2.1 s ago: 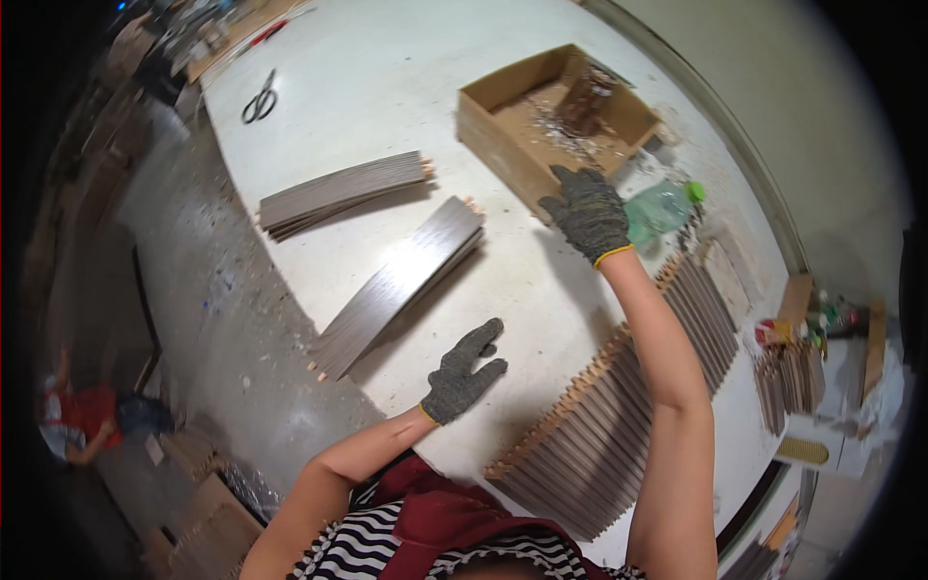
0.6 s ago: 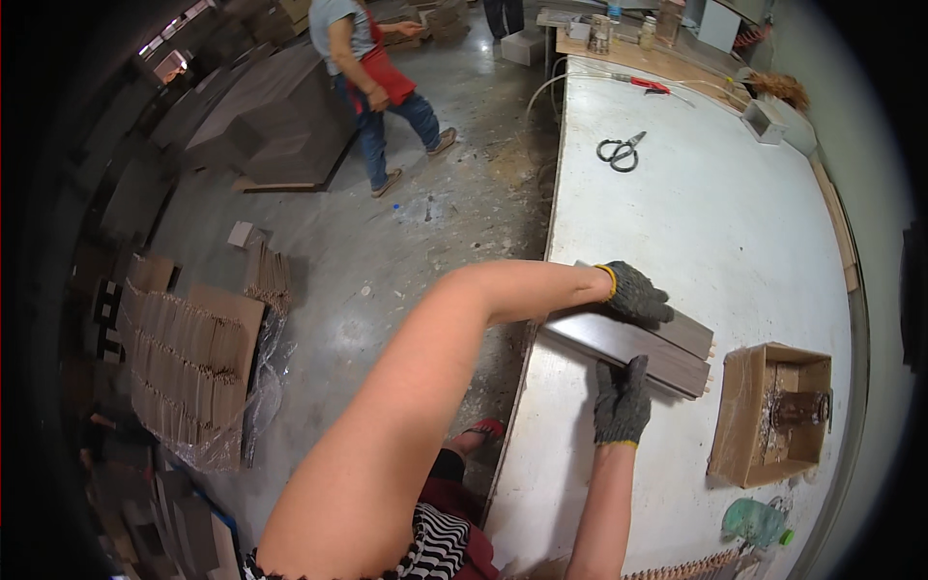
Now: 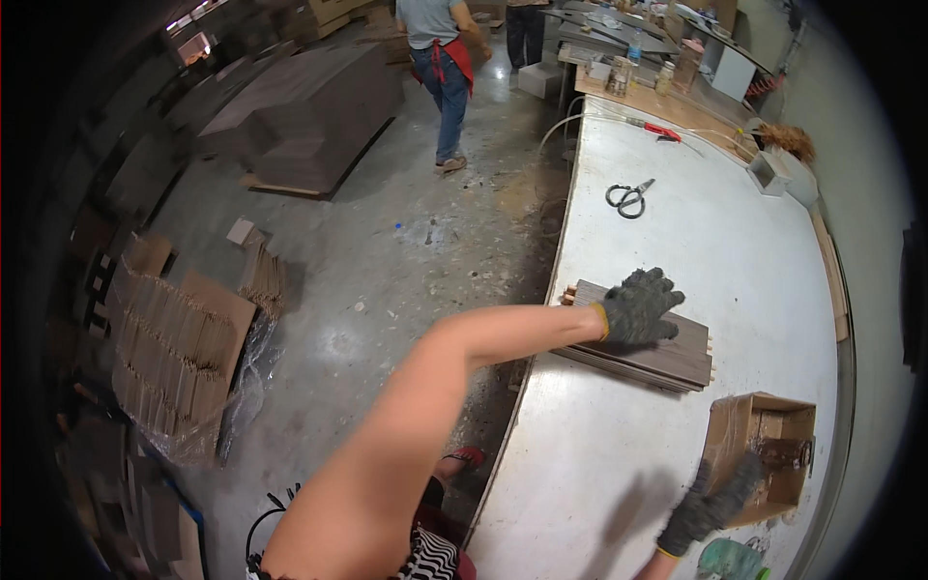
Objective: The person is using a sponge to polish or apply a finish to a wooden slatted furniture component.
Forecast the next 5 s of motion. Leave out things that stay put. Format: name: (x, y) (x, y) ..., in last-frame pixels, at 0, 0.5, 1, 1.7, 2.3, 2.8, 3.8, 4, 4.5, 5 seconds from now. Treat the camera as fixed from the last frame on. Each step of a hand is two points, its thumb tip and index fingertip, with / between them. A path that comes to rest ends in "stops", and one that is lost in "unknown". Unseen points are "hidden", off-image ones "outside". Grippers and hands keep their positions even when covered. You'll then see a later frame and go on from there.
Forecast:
open cardboard box: (760, 458) (757, 457) (719, 475) (694, 479) stops
brown stained jar: (784, 454) (784, 454) (784, 454) (784, 454) (784, 454) (784, 454) (784, 454) (734, 475) (737, 474) (768, 490)
left hand: (670, 334)/(676, 301) (621, 420)/(633, 388) (614, 410)/(632, 384) (586, 444)/(606, 418) (585, 443)/(604, 421) (584, 442)/(602, 421) (592, 445)/(605, 423) stops
right hand: (709, 464)/(747, 450) (721, 489)/(739, 484) (665, 515)/(684, 508) (635, 504)/(656, 499) (636, 501)/(656, 494) (636, 501)/(656, 494) (760, 481)/(795, 460) (754, 479)/(780, 457) (762, 468)/(781, 451) (797, 488)/(825, 471)

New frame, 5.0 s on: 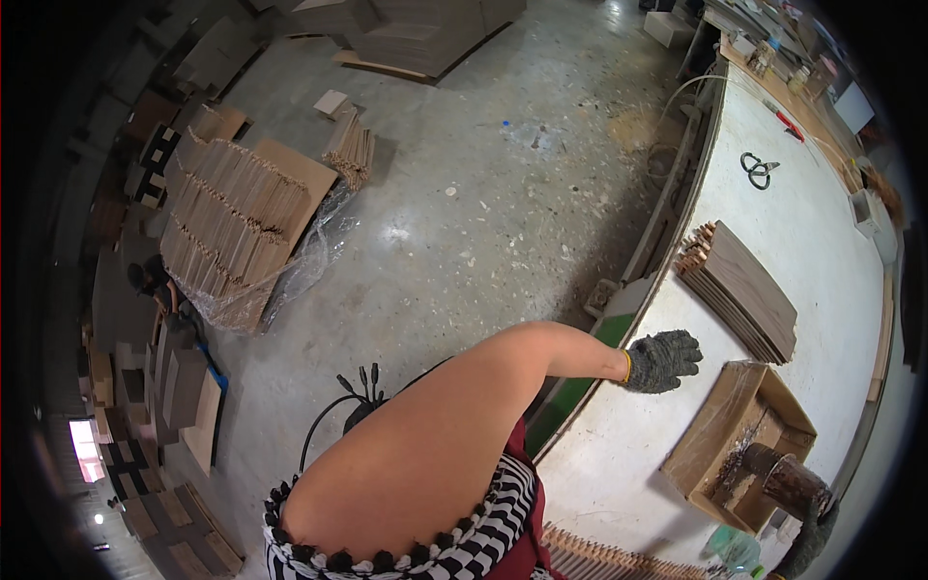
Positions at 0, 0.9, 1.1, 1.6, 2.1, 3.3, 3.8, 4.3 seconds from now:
brown stained jar: (796, 486) (766, 418) (760, 418) stops
flat metal putty blade: hidden hidden hidden (776, 429) (782, 426) (741, 489) (722, 500) outside
left hand: (674, 384)/(693, 368) (664, 378)/(685, 367) (666, 379)/(685, 366) (666, 378)/(685, 366) (665, 377)/(683, 366) (660, 363)/(683, 359) (660, 362)/(683, 358) (673, 332)/(685, 322)
right hand: (814, 496)/(833, 497) (759, 416)/(788, 416) (762, 421)/(793, 417) (766, 443)/(769, 445) (765, 439)/(765, 442) (720, 512)/(725, 500) (707, 523)/(708, 508) outside

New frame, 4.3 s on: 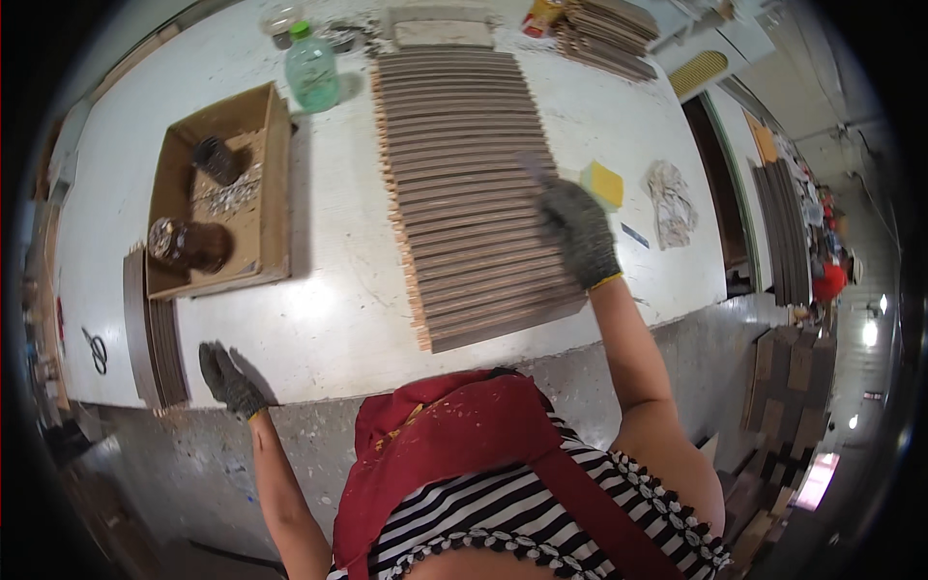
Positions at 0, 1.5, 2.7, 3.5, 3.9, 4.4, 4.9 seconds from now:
flat metal putty blade: (534, 168) (581, 166) (233, 132) (218, 143) (221, 141) (225, 138) (224, 133)
yellow-green sponge: (603, 186) (544, 227) (246, 259) (241, 216) (244, 216) (238, 193) (226, 178)
left hand: (220, 351)/(208, 344) (565, 297)/(503, 222) (258, 271)/(201, 259) (249, 227)/(202, 220) (249, 230)/(203, 221) (250, 205)/(210, 199) (240, 177)/(212, 183)
right hand: (548, 195)/(538, 191) (578, 207)/(568, 193) (256, 117)/(258, 107) (223, 143)/(226, 133) (216, 152)/(226, 138) (232, 121)/(243, 113) (238, 122)/(243, 115)

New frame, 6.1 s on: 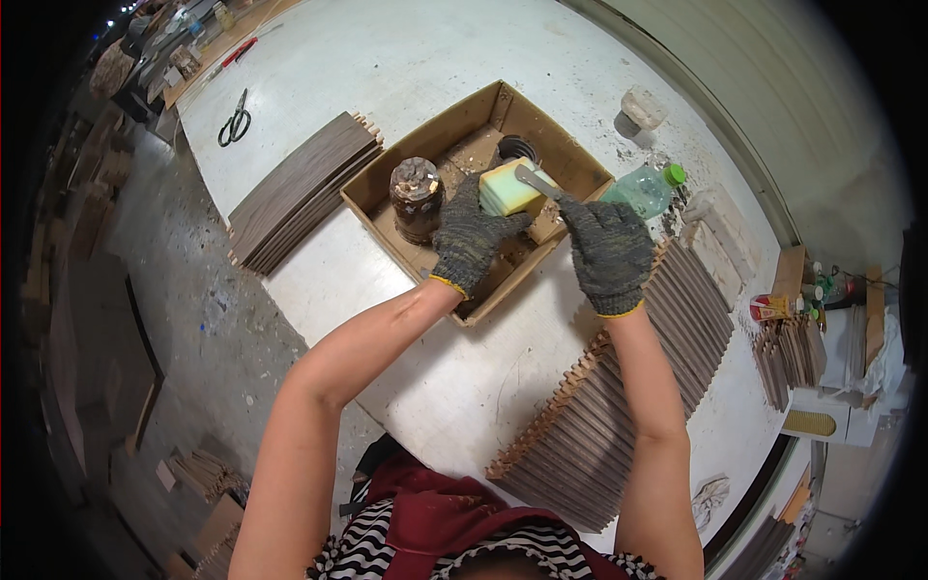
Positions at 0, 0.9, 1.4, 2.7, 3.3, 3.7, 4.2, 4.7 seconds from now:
flat metal putty blade: (539, 183) (545, 182) (563, 167) (533, 152) (538, 154) (541, 155) (544, 156) (553, 175)
left hand: (531, 218)/(499, 182) (529, 217)/(496, 174) (531, 219)/(497, 177) (512, 219)/(487, 182) (513, 217)/(483, 184) stops
right hand: (583, 225)/(566, 196) (573, 214)/(567, 208) (586, 205)/(585, 190) (555, 157)/(559, 155) (515, 148)/(526, 149) (519, 150)/(529, 149) (570, 164)/(572, 162) (578, 191)/(575, 186)

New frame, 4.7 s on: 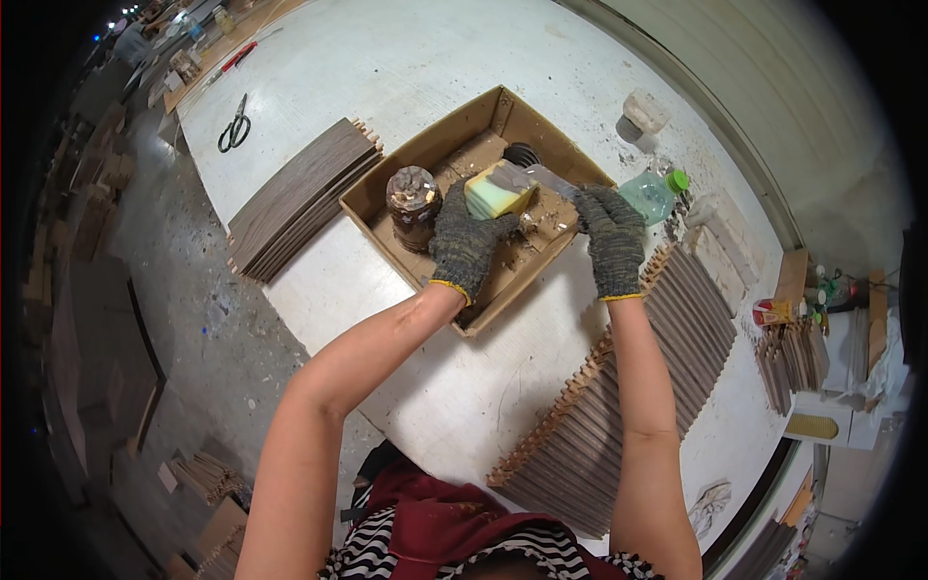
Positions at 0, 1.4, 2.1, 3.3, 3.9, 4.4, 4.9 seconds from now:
flat metal putty blade: (554, 181) (540, 182) (534, 192) (533, 203) (577, 198) (532, 207) (528, 204)
yellow-green sponge: (500, 190) (510, 195) (510, 196) (512, 195) stops
left hand: (518, 220)/(484, 187) (519, 220)/(494, 176) (522, 222)/(496, 177) (526, 224)/(497, 175) (530, 226)/(500, 179) stops
right hand: (579, 197)/(576, 193) (569, 207)/(564, 201) (564, 240)/(556, 220) (564, 229)/(560, 224) (601, 229)/(595, 222) (564, 236)/(558, 231) (558, 231)/(554, 228)

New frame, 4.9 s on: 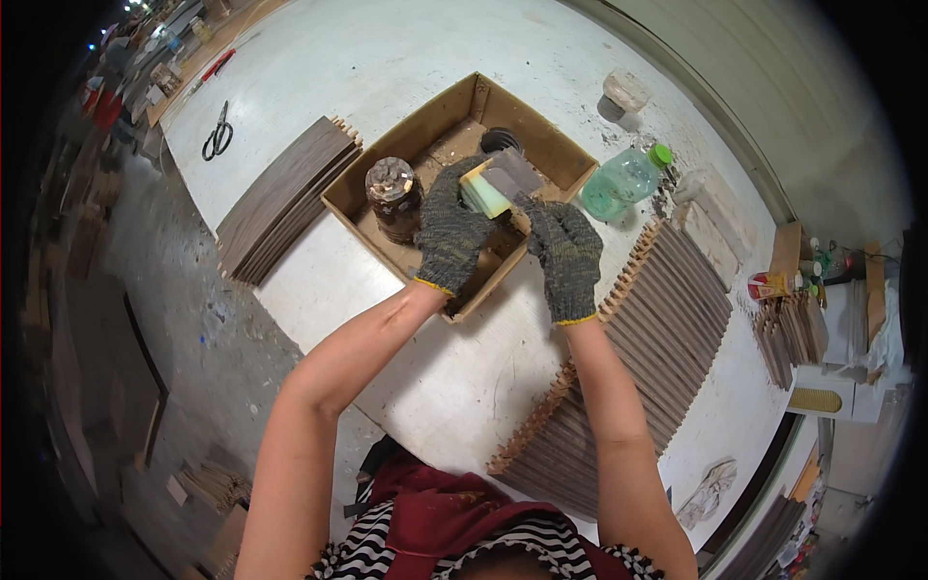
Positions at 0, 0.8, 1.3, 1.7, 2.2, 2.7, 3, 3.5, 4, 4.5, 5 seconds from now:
flat metal putty blade: (509, 187) (531, 182) (505, 195) (537, 178) (546, 163) (523, 155) (512, 152) (538, 136) (540, 162) (533, 160) (524, 175)
left hand: (509, 210)/(484, 163) (509, 213)/(486, 164) (513, 209)/(481, 164) (516, 212)/(484, 172) (506, 218)/(482, 186) (504, 214)/(478, 182) (505, 213)/(477, 182) (505, 209)/(475, 178) (509, 207)/(476, 163) stops
right hand: (540, 213)/(536, 210) (559, 211)/(555, 207) (542, 219)/(538, 213) (563, 209)/(565, 197) (572, 179)/(574, 175) (500, 149)/(509, 145) (525, 143)/(536, 141) (563, 144)/(565, 144) (565, 186)/(565, 183) (557, 185)/(557, 181) (552, 197)/(549, 192)

